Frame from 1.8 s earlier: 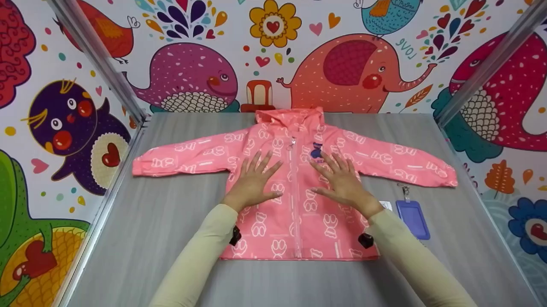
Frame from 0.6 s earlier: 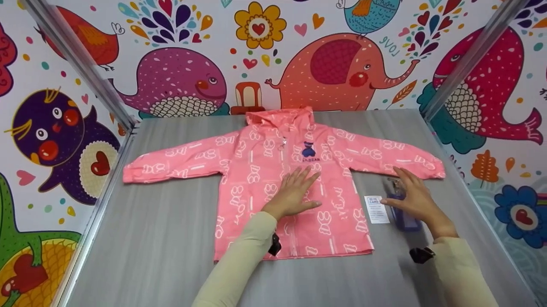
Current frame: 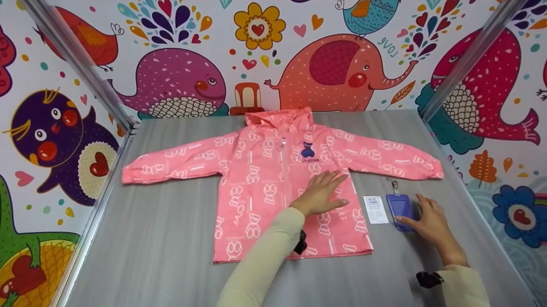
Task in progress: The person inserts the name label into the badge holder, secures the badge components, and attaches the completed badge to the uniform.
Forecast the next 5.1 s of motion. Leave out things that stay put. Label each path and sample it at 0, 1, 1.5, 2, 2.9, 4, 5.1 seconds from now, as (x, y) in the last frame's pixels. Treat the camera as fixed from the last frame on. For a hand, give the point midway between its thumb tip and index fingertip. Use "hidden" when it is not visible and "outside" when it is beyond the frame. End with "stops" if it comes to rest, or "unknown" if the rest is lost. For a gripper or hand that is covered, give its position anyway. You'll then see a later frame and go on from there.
blue badge holder: (402, 211) (402, 211) (403, 210) (404, 209) (406, 212) (370, 193) (310, 195)
metal badge clip with clear strap: (395, 185) (395, 185) (395, 185) (395, 185) (397, 185) (360, 167) (299, 167)
left hand: (347, 192) (383, 201) (389, 204) (390, 205) (389, 204) (351, 180) (299, 183)
right hand: (406, 210) (409, 226) (407, 227) (409, 226) (423, 224) (384, 203) (322, 204)

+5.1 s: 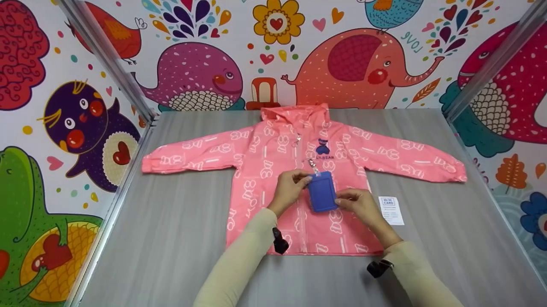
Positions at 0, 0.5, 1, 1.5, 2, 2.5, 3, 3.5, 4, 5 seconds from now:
blue badge holder: (322, 192) (311, 194) (306, 195) (306, 197) (303, 197) (303, 199) (303, 201) stops
metal badge clip with clear strap: (313, 164) (302, 166) (300, 167) (302, 168) (302, 166) (304, 167) (305, 169) stops
left hand: (312, 180) (302, 182) (299, 182) (300, 184) (298, 184) (298, 185) stops
right hand: (335, 202) (326, 199) (321, 176) (303, 164) (299, 166) (300, 166) (303, 168) (300, 173) stops

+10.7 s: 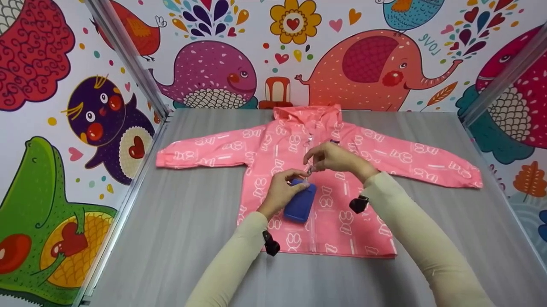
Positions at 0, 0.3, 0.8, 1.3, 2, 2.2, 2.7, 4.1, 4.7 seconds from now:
metal badge clip with clear strap: (309, 171) (308, 169) (309, 167) (309, 166) (309, 164) (309, 163) (315, 162) (343, 185) (342, 186)
right hand: (308, 170) (305, 170) (305, 169) (304, 167) (305, 163) (305, 162) (313, 161) (346, 188) (345, 191)

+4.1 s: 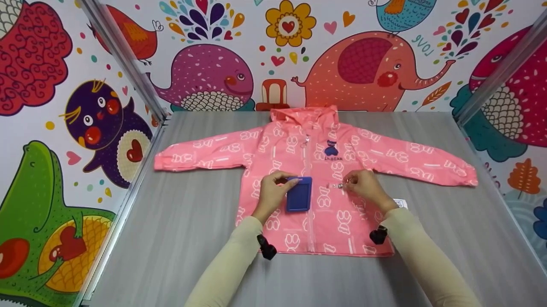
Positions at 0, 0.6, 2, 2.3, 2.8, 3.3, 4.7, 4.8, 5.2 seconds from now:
left hand: (297, 181) (296, 182) (297, 181) (298, 181) (300, 179) (299, 184) (300, 194) (298, 193) (295, 193)
right hand: (344, 188) (342, 191) (343, 191) (339, 180) (315, 176) (312, 178) (319, 185) stops

